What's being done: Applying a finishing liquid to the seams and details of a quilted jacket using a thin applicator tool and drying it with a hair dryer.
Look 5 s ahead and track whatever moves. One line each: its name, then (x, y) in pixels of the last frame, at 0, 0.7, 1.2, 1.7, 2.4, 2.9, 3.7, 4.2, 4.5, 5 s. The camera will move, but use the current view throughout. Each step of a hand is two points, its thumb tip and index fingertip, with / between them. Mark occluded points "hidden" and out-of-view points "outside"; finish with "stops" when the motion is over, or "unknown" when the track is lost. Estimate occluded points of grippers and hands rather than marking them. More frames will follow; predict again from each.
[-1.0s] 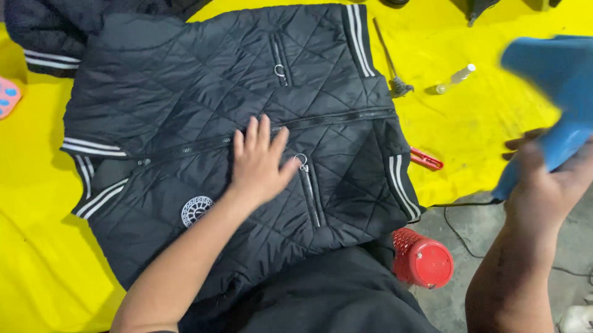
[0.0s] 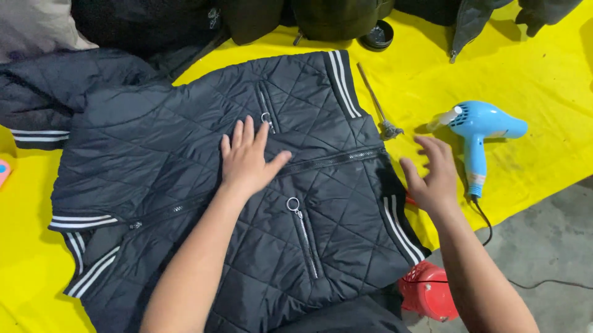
thin applicator stick with cloth tip: (377, 105) (318, 76) (303, 70) (320, 77) (345, 87) (362, 93) (309, 114) (302, 101) (329, 84) (327, 73)
left hand: (287, 157)/(265, 125) (269, 142)/(255, 117) (268, 142)/(255, 120) (268, 146)/(255, 122) (268, 145)/(254, 118) (267, 147)/(253, 122) (267, 148)/(259, 120) stops
right hand: (402, 157)/(418, 135) (312, 107)/(310, 111) (305, 107)/(318, 104) (276, 118)/(291, 114) (315, 102)/(326, 105) (322, 117)/(330, 113) (283, 137)/(287, 129) (279, 128)/(286, 121) (291, 108)/(299, 99) (289, 98)/(293, 93)

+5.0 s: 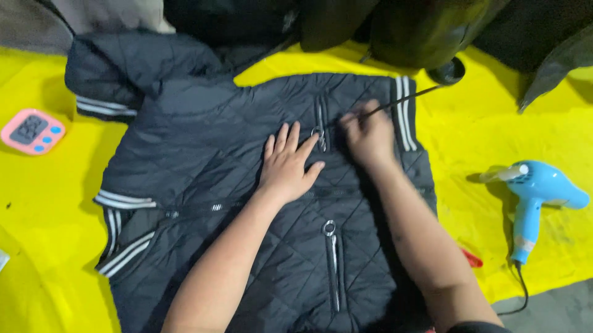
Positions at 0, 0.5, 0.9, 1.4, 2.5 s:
thin applicator stick with cloth tip: (397, 102) (378, 116) (361, 80) (366, 84) (387, 83)
left hand: (322, 163)/(315, 136) (322, 163)/(314, 136) (321, 162)/(313, 137) (323, 164)/(320, 140) (312, 146)/(309, 124)
right hand: (349, 118)/(354, 113) (334, 131)/(339, 127) (330, 103)/(338, 97) (323, 115)/(330, 109) (337, 90)/(336, 91)

